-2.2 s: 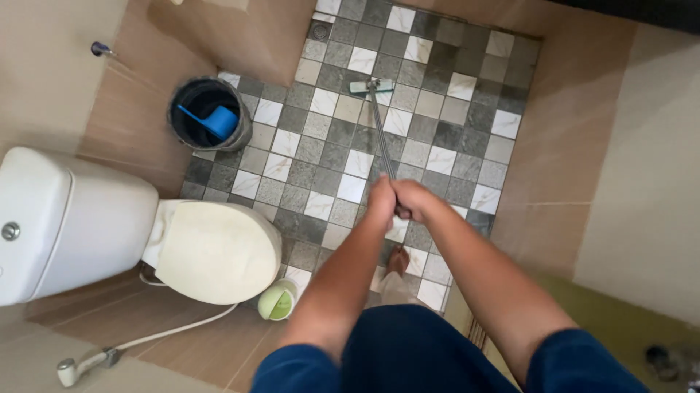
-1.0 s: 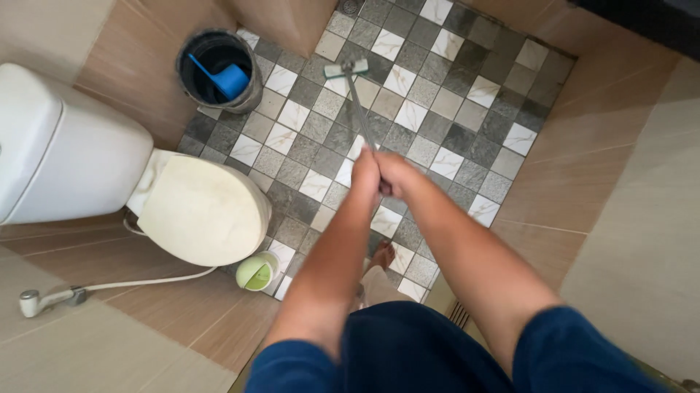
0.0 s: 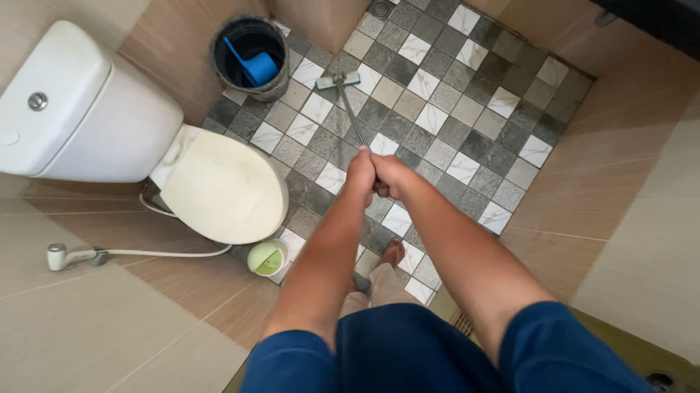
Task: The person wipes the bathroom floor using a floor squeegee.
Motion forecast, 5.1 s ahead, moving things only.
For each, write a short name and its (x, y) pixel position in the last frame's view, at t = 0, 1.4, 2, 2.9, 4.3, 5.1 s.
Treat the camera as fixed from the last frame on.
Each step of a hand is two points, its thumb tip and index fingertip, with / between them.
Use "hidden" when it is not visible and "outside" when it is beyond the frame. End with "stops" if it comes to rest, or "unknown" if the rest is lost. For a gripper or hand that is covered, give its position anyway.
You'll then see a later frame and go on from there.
long-handled floor squeegee: (351, 114) (340, 122) (365, 184) (343, 179) (337, 184) (346, 177)
left hand: (362, 148)/(378, 157) (355, 163)/(370, 169) (396, 242)/(404, 248) (368, 241)/(386, 252) (357, 242)/(374, 246) (353, 244)/(368, 249)
right hand: (368, 151)/(372, 170) (359, 166)/(361, 182) (402, 250)/(402, 269) (379, 246)/(379, 264) (364, 247)/(363, 267) (363, 243)/(354, 256)

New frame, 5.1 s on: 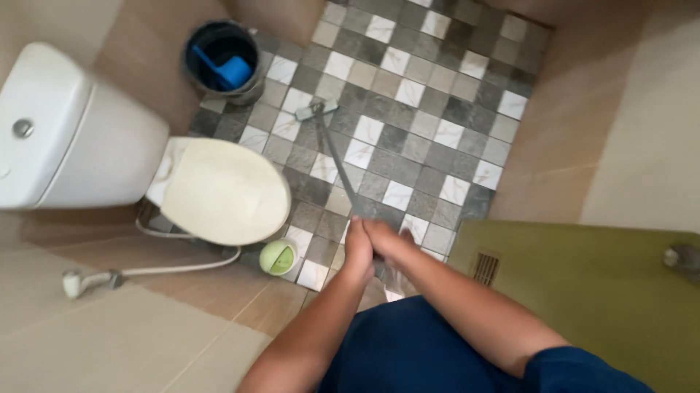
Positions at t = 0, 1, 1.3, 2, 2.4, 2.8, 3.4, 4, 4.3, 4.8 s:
long-handled floor squeegee: (336, 159) (365, 136) (383, 175) (387, 127) (394, 174) (397, 193) (388, 129) (396, 190) (391, 164) (384, 141)
left hand: (355, 223)/(370, 226) (379, 184)/(391, 192) (394, 243)/(407, 249) (400, 163)/(413, 174) (407, 225)/(418, 232) (413, 254)/(425, 256) (396, 162)/(409, 173) (414, 249)/(423, 251) (405, 213)/(414, 219) (395, 178)/(408, 187)
right hand: (364, 221)/(358, 236) (388, 187)/(379, 197) (403, 246)/(391, 257) (403, 166)/(393, 175) (414, 231)/(404, 245) (422, 259)/(409, 268) (401, 166)/(390, 176) (421, 254)/(411, 266) (412, 217)/(398, 224) (401, 183)/(393, 196)

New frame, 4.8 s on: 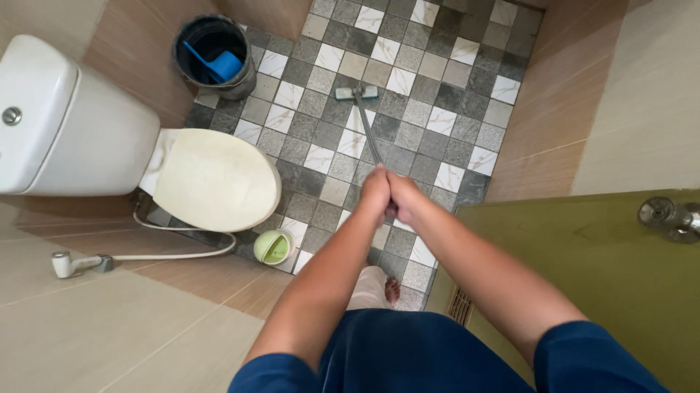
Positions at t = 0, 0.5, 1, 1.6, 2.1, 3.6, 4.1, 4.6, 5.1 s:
long-handled floor squeegee: (366, 128) (375, 168) (360, 118) (376, 184) (369, 148) (366, 149) (377, 206) (369, 161) (374, 205)
left hand: (379, 165)/(393, 174) (391, 219)/(398, 221) (374, 145)/(387, 159) (400, 235)/(408, 241) (381, 179)/(394, 190) (368, 183)/(382, 194) (389, 264)/(395, 258) (369, 204)/(379, 215) (369, 261)/(375, 279)
right hand: (385, 170)/(378, 183) (397, 223)/(387, 233) (377, 149)/(371, 162) (407, 242)/(397, 251) (385, 182)/(378, 193) (371, 186)/(363, 196) (397, 268)/(392, 282) (375, 205)/(369, 220) (376, 270)/(371, 290)

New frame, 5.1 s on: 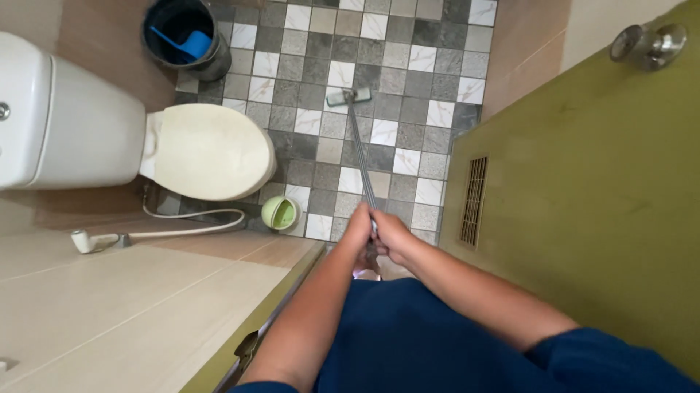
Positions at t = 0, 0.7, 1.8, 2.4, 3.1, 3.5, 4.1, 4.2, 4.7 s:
long-handled floor squeegee: (359, 147) (345, 121) (387, 146) (403, 146) (413, 129) (421, 141) (429, 165) (429, 156) (435, 133)
left hand: (367, 205)/(376, 221) (342, 149)/(358, 163) (393, 187)/(395, 208) (400, 197)/(402, 213) (413, 173)/(420, 188) (417, 187)/(423, 204) (433, 205)/(439, 218) (434, 196)/(439, 211) (439, 164)/(447, 182)
right hand: (373, 210)/(372, 229) (348, 147)/(341, 158) (390, 192)/(385, 206) (400, 198)/(390, 206) (418, 177)/(406, 187) (420, 191)/(410, 204) (435, 210)/(427, 226) (437, 199)/(428, 206) (443, 165)/(435, 176)

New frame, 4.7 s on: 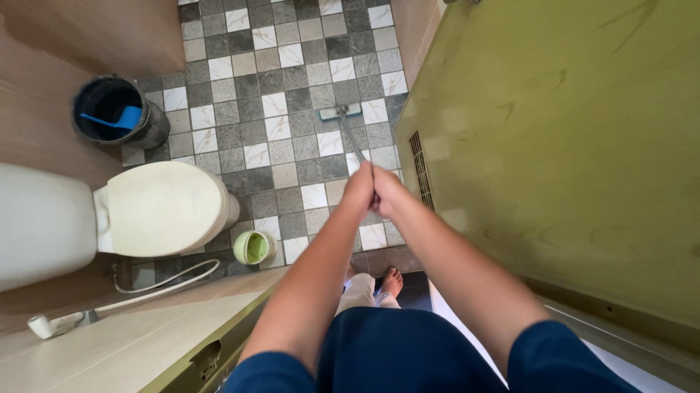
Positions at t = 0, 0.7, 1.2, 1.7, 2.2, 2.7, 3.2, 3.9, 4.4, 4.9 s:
long-handled floor squeegee: (352, 138) (367, 163) (367, 145) (384, 181) (378, 142) (376, 162) (376, 177) (360, 134) (355, 104) (353, 87)
left hand: (366, 163)/(379, 178) (379, 201)/(388, 214) (377, 178)/(388, 189) (392, 231)/(392, 226) (388, 176)/(398, 185) (390, 194)/(403, 203) (391, 226)/(400, 230) (374, 167)/(385, 178) (359, 136)/(371, 148) (357, 121)/(369, 133)
right hand: (369, 164)/(364, 175) (384, 204)/(374, 208) (380, 178)/(369, 185) (401, 234)/(386, 240) (393, 177)/(381, 182) (397, 198)/(386, 205) (398, 227)/(395, 245) (378, 168)/(368, 176) (364, 139)/(356, 148) (360, 125)/(352, 137)

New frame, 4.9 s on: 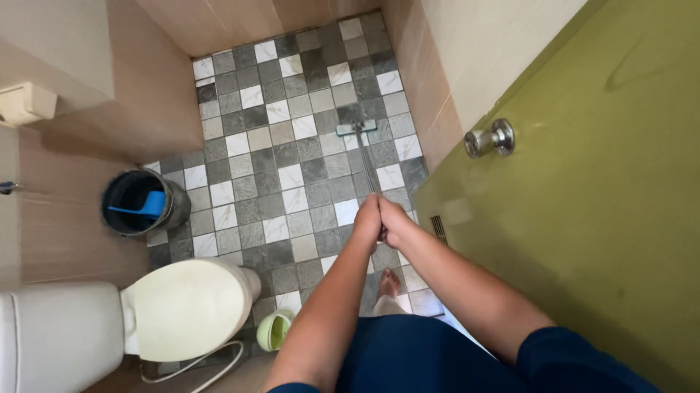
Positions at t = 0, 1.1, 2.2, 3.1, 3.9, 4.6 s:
long-handled floor squeegee: (366, 160) (358, 152) (348, 139) (346, 141) (335, 112) (346, 140)
left hand: (373, 195)/(386, 204) (373, 195)/(384, 210) (362, 176)/(376, 187) (361, 188)/(372, 200) (344, 141)/(357, 157) (361, 180)/(374, 194)
right hand: (376, 196)/(370, 209) (379, 198)/(372, 209) (371, 181)/(364, 190) (365, 183)/(360, 197) (349, 142)/(341, 153) (365, 182)/(360, 194)

